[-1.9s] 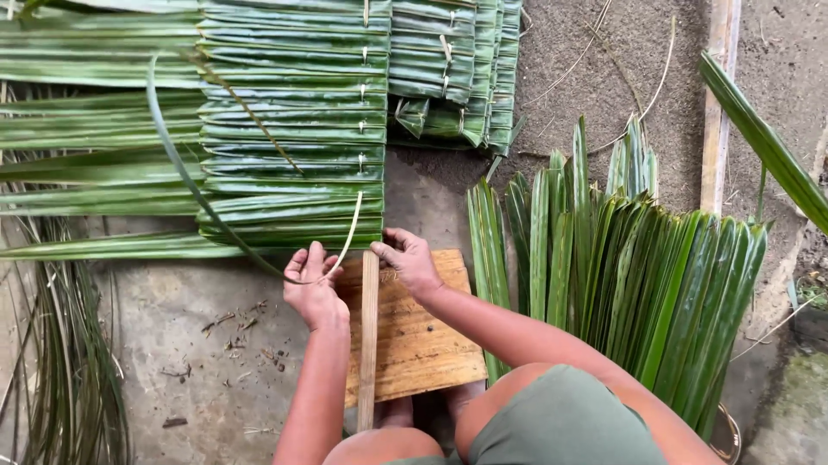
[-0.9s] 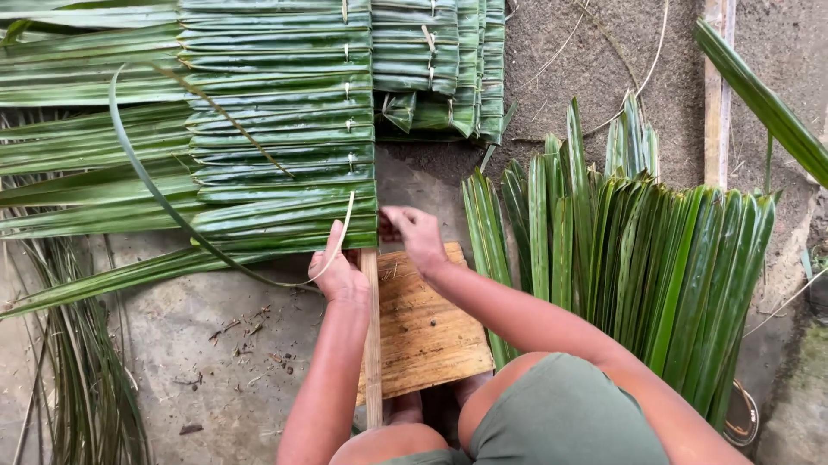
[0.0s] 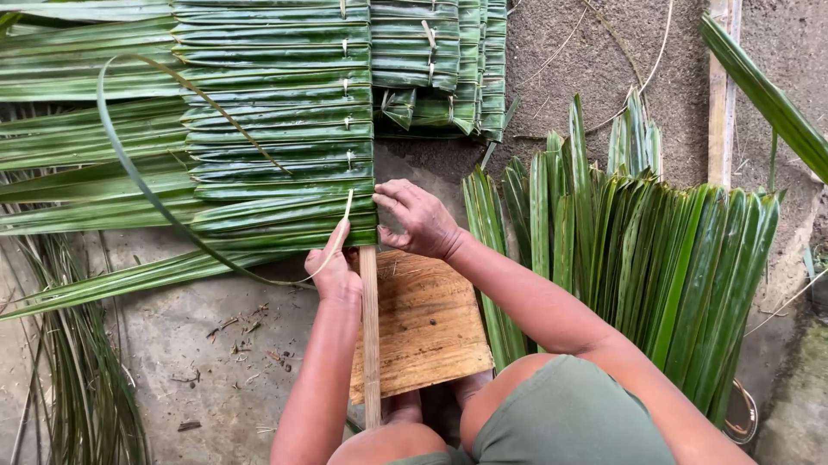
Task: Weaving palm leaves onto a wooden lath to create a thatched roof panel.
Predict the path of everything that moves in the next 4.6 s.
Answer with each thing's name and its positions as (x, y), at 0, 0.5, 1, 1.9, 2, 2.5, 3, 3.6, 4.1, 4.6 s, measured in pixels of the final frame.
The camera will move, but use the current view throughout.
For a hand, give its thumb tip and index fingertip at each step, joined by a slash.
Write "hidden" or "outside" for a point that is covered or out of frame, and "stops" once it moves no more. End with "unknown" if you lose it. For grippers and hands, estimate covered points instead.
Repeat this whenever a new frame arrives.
left hand: (347, 222)/(333, 240) (347, 225)/(332, 240) (345, 213)/(329, 218) (348, 214)/(336, 221) (348, 216)/(334, 220) (350, 205)/(328, 204) (350, 213)/(338, 220) (345, 212)/(345, 221) (324, 215)/(323, 226) (334, 201)/(325, 207)
right hand: (381, 223)/(372, 197) (381, 219)/(372, 195) (373, 217)/(374, 206) (368, 205)/(369, 209) (370, 202)/(369, 207) (366, 198)/(367, 204) (365, 229)/(368, 213) (352, 207)/(358, 207) (352, 208)/(360, 208) (340, 198)/(348, 191)

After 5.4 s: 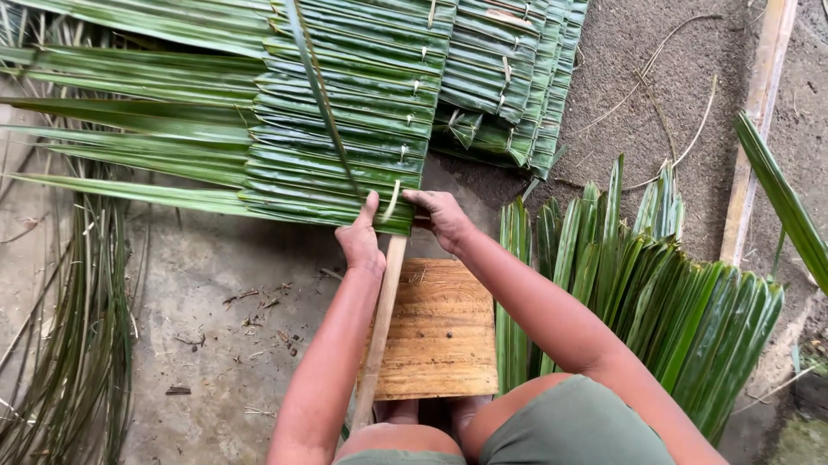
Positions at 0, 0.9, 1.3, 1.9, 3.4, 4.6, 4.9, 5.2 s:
palm thatch panel on wooden lath: (345, 119) (342, 119) (340, 118) (336, 115) (339, 112) (337, 104) (346, 103) (347, 104)
thin stitching strip: (321, 103) (321, 103) (314, 98) (433, 116) (314, 245) (259, 246) (273, 230) (273, 235)
left hand: (380, 190)/(368, 196) (392, 181)/(383, 198) (388, 182)/(375, 193) (390, 182)/(376, 196) (382, 188)/(374, 199) (383, 187)/(358, 210) (393, 172)/(375, 200) (391, 174)/(378, 197)
right hand: (396, 192)/(399, 195) (385, 149)/(382, 125) (333, 146)/(344, 142) (389, 127)/(399, 120) (388, 188)/(400, 188) (396, 202)/(403, 211) (387, 199)/(398, 206) (386, 198)/(394, 205)

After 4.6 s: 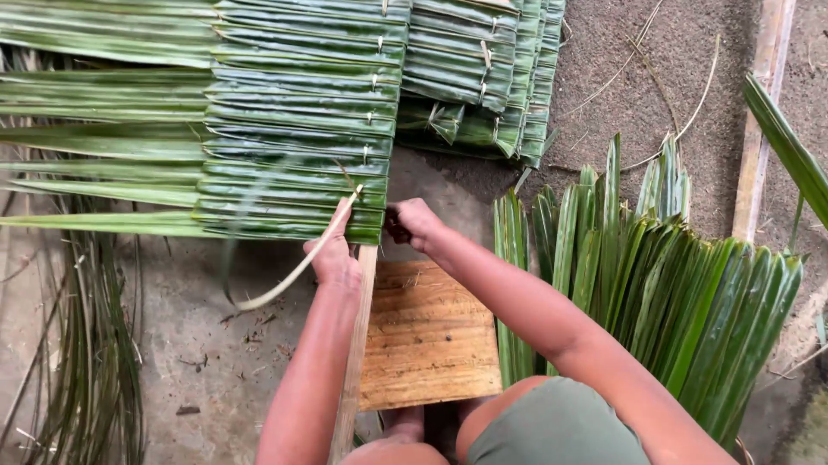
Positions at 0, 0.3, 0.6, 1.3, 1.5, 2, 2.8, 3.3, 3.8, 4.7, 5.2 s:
palm thatch panel on wooden lath: (301, 119) (304, 121) (305, 121) (305, 118) (305, 118) (304, 124) (297, 101) (305, 102) (307, 94) (297, 105) (307, 101)
thin stitching strip: (229, 278) (246, 257) (249, 261) (262, 258) (256, 257) (297, 251) (355, 331) (342, 239) (351, 182) (334, 175) (298, 254)
left hand: (357, 199)/(337, 223) (361, 186)/(347, 216) (360, 188)/(349, 212) (363, 189)/(349, 204) (364, 188)/(351, 205) (365, 201)/(352, 216) (356, 204)/(350, 220) (332, 192)/(326, 205) (337, 194)/(333, 205) (345, 201)/(346, 214) (348, 207)/(353, 222)
right hand: (376, 211)/(384, 219) (368, 207)/(379, 214) (367, 207)/(376, 213) (370, 209)/(379, 213) (371, 212)/(383, 213) (400, 199)/(402, 196) (369, 393)/(350, 375) (290, 144)/(275, 132) (279, 189)/(281, 180) (384, 182)/(382, 175) (349, 278)/(353, 279)

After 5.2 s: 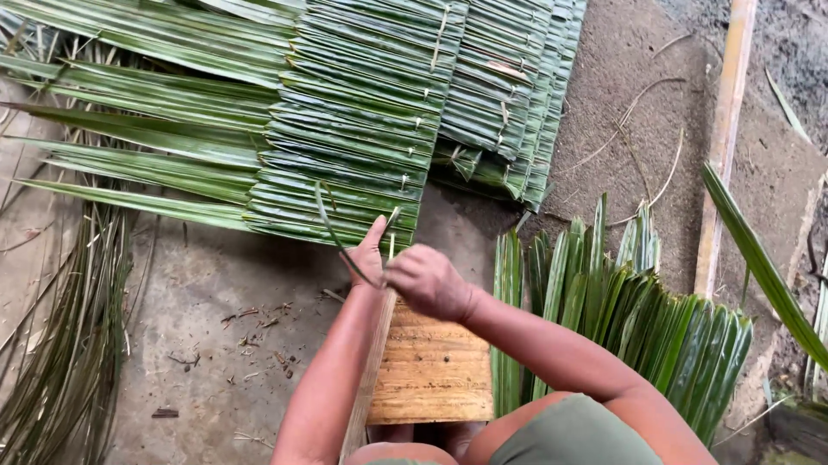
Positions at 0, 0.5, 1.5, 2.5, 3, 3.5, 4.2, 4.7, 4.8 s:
palm thatch panel on wooden lath: (357, 121) (361, 121) (397, 79) (440, 82) stops
thin stitching strip: (343, 248) (367, 256) (376, 176) stops
dark green palm leaf with ragged edge: hidden hidden hidden hidden hidden hidden outside (654, 406) (675, 401)
left hand: (373, 221)/(373, 237) (386, 220)/(376, 229) (387, 285)/(399, 302) (400, 258)/(391, 247) (394, 342)/(403, 313) (721, 409)/(729, 383) (574, 390)/(551, 349) (581, 389)/(562, 352) (609, 383)/(597, 349)
right hand: (382, 278)/(384, 280) (377, 261)/(379, 283) (436, 196)/(434, 188) (533, 335)/(526, 324) (565, 430)/(554, 430) (601, 427)/(599, 414) (658, 431)/(682, 429) (659, 404)/(671, 394) (677, 404)/(691, 393)

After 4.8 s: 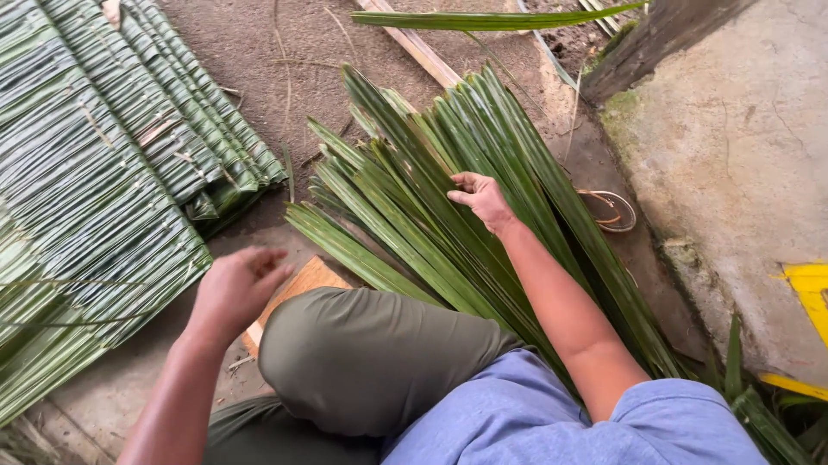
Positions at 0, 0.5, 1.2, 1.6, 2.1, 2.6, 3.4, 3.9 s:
dark green palm leaf with ragged edge: (446, 194) (309, 221) (303, 228) (296, 222) (273, 226) (284, 229) (286, 231) (237, 237)
long bright green palm leaf: hidden hidden (467, 219) (439, 188) (399, 193) (413, 260) hidden hidden
left hand: (291, 272)/(284, 257) (270, 203)/(269, 209) (254, 194)/(249, 202) (258, 191)/(252, 196) (223, 192)/(218, 197) (231, 194)/(227, 197) (256, 189)/(249, 191) (147, 185)/(152, 191)
right hand: (447, 194)/(449, 178) (328, 220)/(320, 201) (453, 192)/(460, 189) (422, 153)/(428, 149) (328, 178)/(321, 140) (482, 202)/(506, 172) (467, 196)/(463, 188) (454, 198)/(451, 179)

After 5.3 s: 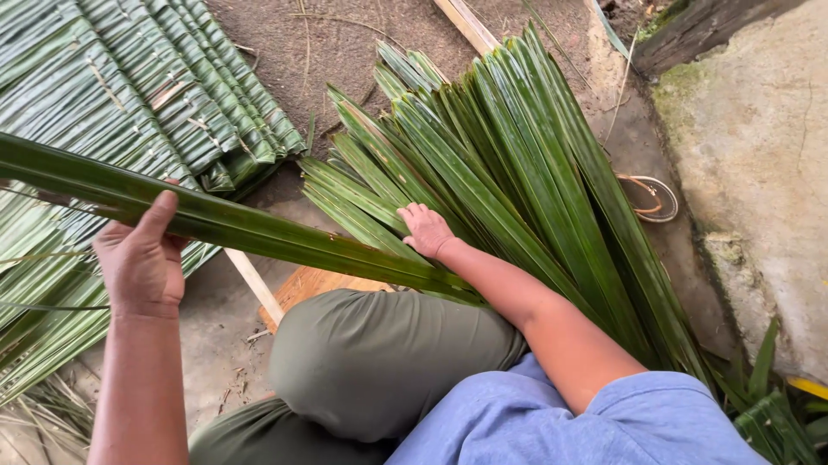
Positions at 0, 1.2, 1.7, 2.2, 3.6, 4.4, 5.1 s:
dark green palm leaf with ragged edge: (246, 230) (206, 233) (208, 240) (81, 307) (291, 241) (287, 243) (276, 247)
long bright green palm leaf: (414, 239) (209, 197) (208, 205) (86, 262) (297, 221) (292, 226) (281, 230)
left hand: (172, 195)/(160, 192) (140, 192)/(137, 196) (165, 195)/(143, 199) outside (231, 282)/(235, 289) (226, 276)/(231, 283) (202, 268)/(209, 275)
right hand: (403, 242)/(398, 209) (237, 205)/(244, 196) (231, 215)/(237, 205) (172, 269)/(164, 255) (260, 251)/(259, 245) (249, 255)/(247, 245) (254, 252)/(253, 242)

